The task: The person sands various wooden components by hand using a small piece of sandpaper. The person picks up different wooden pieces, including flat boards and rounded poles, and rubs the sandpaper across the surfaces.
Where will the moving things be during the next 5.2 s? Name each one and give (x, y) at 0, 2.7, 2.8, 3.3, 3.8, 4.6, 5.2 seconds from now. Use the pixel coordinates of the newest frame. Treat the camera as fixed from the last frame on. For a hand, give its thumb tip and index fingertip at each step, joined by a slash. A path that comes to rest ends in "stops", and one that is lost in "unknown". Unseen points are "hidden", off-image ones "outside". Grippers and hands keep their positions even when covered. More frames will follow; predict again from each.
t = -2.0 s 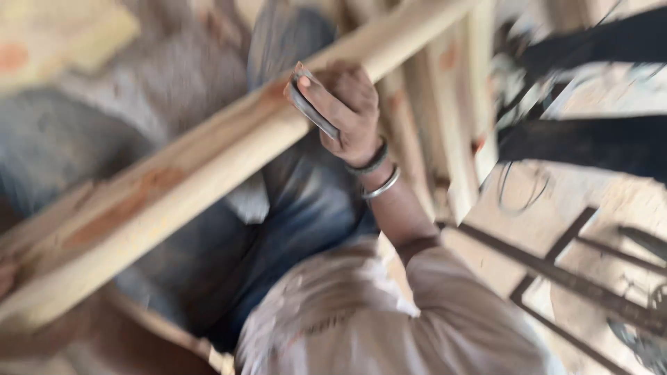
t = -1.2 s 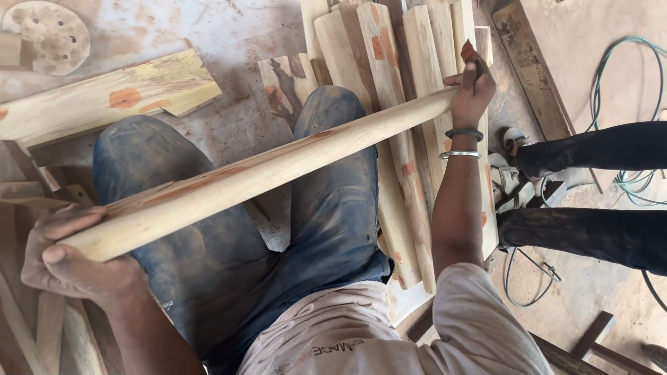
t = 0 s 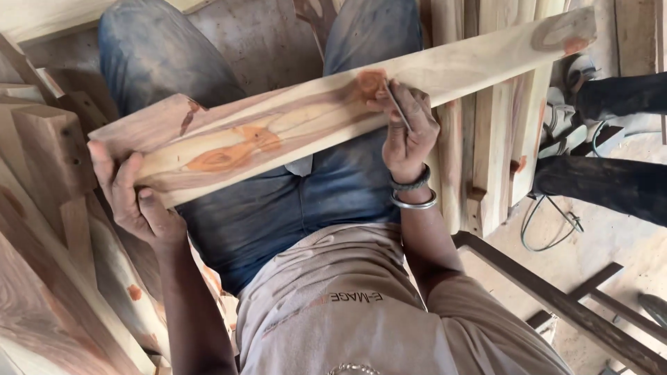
small reddish-orange sandpaper piece / scraper: (394, 100) (467, 131) (464, 122) (457, 116) (444, 147) (449, 162) (442, 176)
notched wooden plank with brown grain and a pale spot: hidden hidden hidden outside (79, 85) (283, 150) (365, 164)
left hand: (142, 192)/(138, 156) outside/(1, 57) outside/(2, 59) outside unknown
right hand: (394, 108)/(395, 76) (476, 129)/(449, 131) (477, 126)/(448, 130) (455, 110)/(446, 123) (452, 138)/(439, 139) (464, 168)/(449, 162) (456, 183)/(444, 168)

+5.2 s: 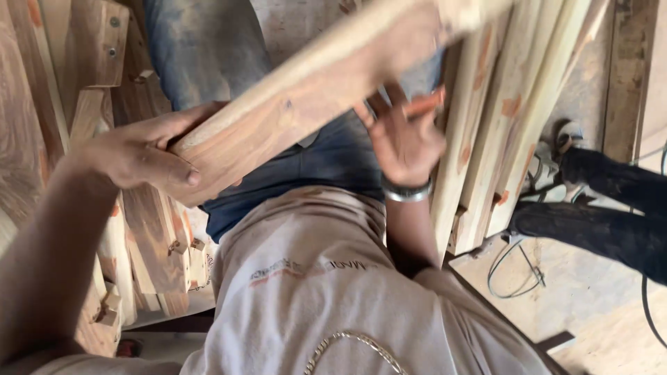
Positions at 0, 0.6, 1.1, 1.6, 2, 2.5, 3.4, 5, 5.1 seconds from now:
small reddish-orange sandpaper piece / scraper: (422, 104) (422, 150) (568, 181) (538, 124) (487, 61) (451, 43) (484, 69) (545, 108) (550, 102)
notched wooden plank with brown grain and a pale spot: (349, 71) (389, 2) outside (419, 29) (410, 28) (401, 21) (403, 26) (419, 47) (413, 46)
left hand: (187, 178)/(240, 114) (322, 38)/outside (444, 108)/(470, 63) (361, 59)/outside (360, 61)/outside (349, 49)/outside (361, 53)/outside (366, 32)/outside (365, 37)/outside
right hand: (434, 115)/(428, 94) (436, 164)/(423, 148) (570, 199)/(563, 176) (542, 132)/(534, 115) (493, 67)/(485, 64) (429, 82)/(430, 75) (486, 77)/(476, 71) (543, 108)/(536, 98) (552, 105)/(546, 93)

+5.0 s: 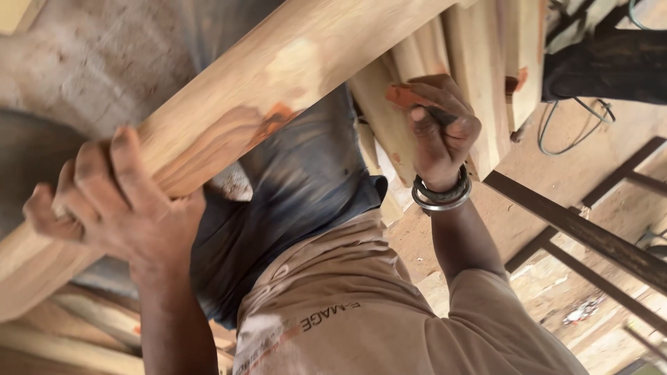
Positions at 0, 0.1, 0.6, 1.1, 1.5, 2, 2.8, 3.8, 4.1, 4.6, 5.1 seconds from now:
small reddish-orange sandpaper piece / scraper: (415, 102) (413, 99) hidden hidden hidden (238, 117) (69, 211) (116, 215) (190, 199) (273, 173) (281, 174)
notched wooden plank with brown grain and a pale spot: (235, 117) (228, 120) (218, 110) (214, 110) (211, 125) (183, 111) (143, 108) (165, 118) (176, 115) (189, 112) (193, 116)
left hand: (169, 155)/(117, 131) (172, 160)/(118, 135) (185, 163)/(117, 134) (194, 162)/(121, 130) (214, 176)/(131, 132) (245, 209)/(234, 187) (197, 200)/(166, 171) (210, 192)/(197, 165) (217, 182)/(205, 157) (218, 179)/(216, 159) (220, 172)/(217, 156)

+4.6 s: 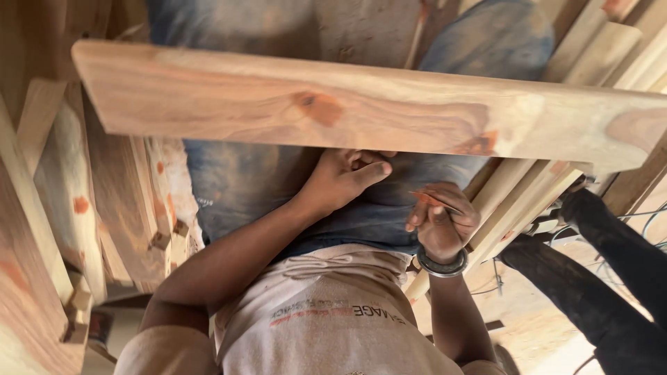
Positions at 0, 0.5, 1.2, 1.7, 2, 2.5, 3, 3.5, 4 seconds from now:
small reddish-orange sandpaper piece / scraper: (435, 201) (438, 206) (446, 215) (444, 219) (444, 220) (444, 223) (442, 223) (447, 222) (454, 221)
notched wooden plank with brown grain and a pale spot: (422, 112) (414, 116) (427, 119) (433, 131) (430, 136) (424, 134) (436, 138) (437, 180) (441, 162)
left hand: (386, 169)/(389, 153) (391, 165)/(390, 150) (410, 167)/(408, 134) (405, 154)/(409, 116) (389, 154)/(408, 120) (386, 155)/(390, 113) (389, 145)/(381, 109) (376, 137)/(392, 149) (354, 67)/(392, 119)
right hand: (441, 207)/(433, 192) (444, 213)/(438, 195) (449, 220)/(443, 202) (450, 227)/(442, 207) (448, 228)/(443, 208) (446, 228)/(441, 210) (448, 228)/(441, 211) (452, 229)/(443, 212) (459, 225)/(447, 209)

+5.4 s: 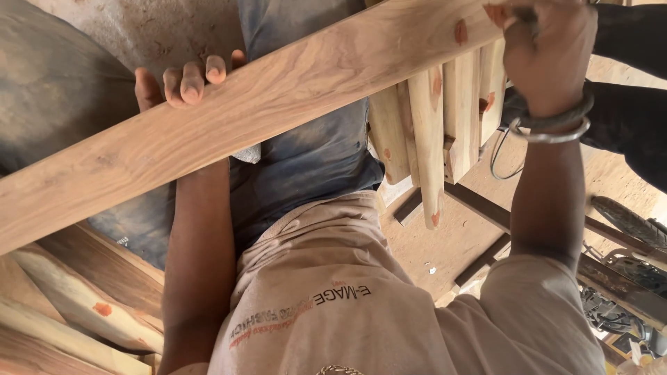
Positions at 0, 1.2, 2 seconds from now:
small reddish-orange sandpaper piece / scraper: (508, 16) (338, 150) (309, 137)
notched wooden plank with brown grain and a pale spot: (271, 99) (232, 91) (202, 108)
left hand: (142, 69)/(173, 113) (145, 44)/(176, 87) (143, 42)/(185, 76)
right hand: (528, 24)/(505, 18) (340, 153)/(329, 150) (323, 136)/(305, 138)

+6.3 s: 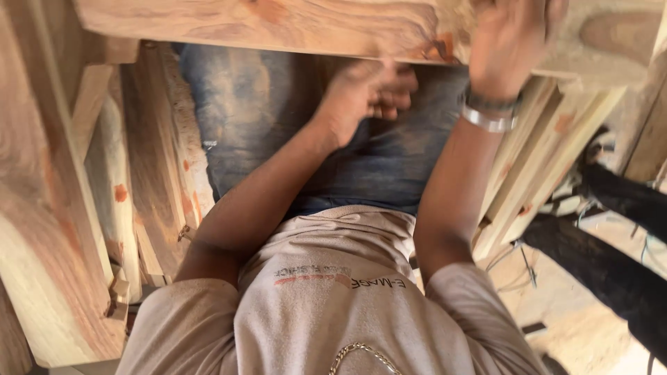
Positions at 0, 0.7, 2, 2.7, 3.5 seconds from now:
small reddish-orange sandpaper piece / scraper: hidden (492, 112) (452, 120) (463, 156) (522, 144)
notched wooden plank with brown grain and a pale spot: (391, 26) (380, 30) hidden outside hidden
left hand: (387, 65)/(399, 72) (370, 70)/outside unknown
right hand: (555, 1)/outside (492, 135)/(497, 100) (459, 138)/(453, 102) (460, 170)/(458, 145) (523, 157)/(513, 139)

